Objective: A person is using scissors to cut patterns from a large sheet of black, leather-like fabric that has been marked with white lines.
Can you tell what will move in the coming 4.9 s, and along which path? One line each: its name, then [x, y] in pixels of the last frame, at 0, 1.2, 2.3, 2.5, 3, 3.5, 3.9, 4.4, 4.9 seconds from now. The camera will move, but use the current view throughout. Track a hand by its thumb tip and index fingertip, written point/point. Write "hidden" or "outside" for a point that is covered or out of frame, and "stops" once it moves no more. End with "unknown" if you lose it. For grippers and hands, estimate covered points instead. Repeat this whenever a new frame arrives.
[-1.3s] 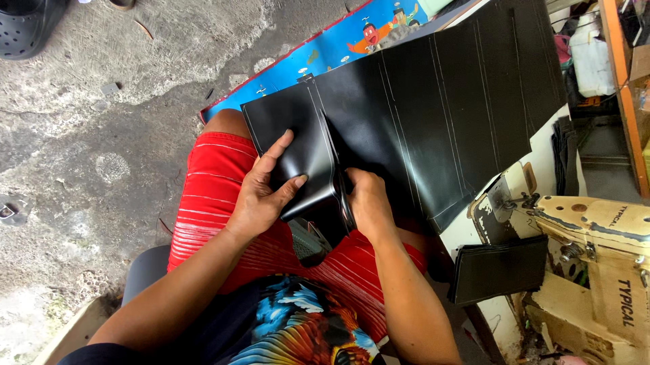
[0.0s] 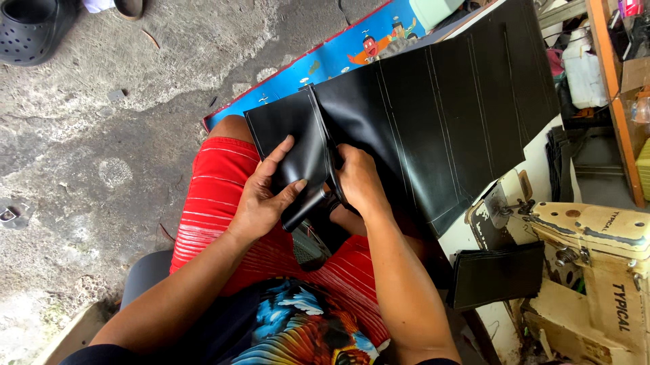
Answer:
black-handled scissors: [329, 152] [586, 343] [412, 298] [387, 279] [371, 268] [374, 246] stops
large black leather sheet with white lines: [437, 117] [477, 164] [434, 156] [437, 153] [432, 169] [426, 170] [426, 171] [423, 170] [430, 172]
rectangular black leather piece: [290, 147] [486, 277] [502, 279] stops
left hand: [305, 185]/[290, 141] [421, 297]/[450, 302] [382, 222]/[366, 210] [378, 208]/[369, 199] [345, 224]/[348, 194] [338, 225]/[343, 203] [339, 225]/[344, 204] [336, 224]/[341, 204] [343, 226]/[350, 206]
right hand: [323, 168]/[331, 171] [538, 296]/[534, 305] [387, 304]/[394, 301] [365, 294]/[374, 289] [353, 290]/[359, 282] [359, 268]/[363, 267] [361, 266]/[366, 265] [361, 263]/[367, 267] [359, 264]/[370, 279]

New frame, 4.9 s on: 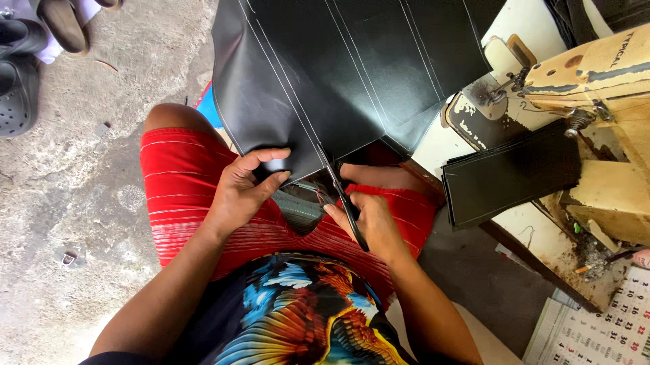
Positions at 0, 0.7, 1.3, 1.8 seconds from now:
black-handled scissors: [336, 184] [328, 185] [327, 180] [321, 176]
large black leather sheet with white lines: [343, 77] [336, 74] [335, 75] [330, 73]
left hand: [287, 175]/[286, 151] [280, 181]/[282, 156] [279, 182]/[276, 152] [277, 176]/[272, 146]
right hand: [324, 209]/[343, 220] [315, 211]/[331, 221] [312, 204]/[332, 216] [298, 194]/[319, 205]

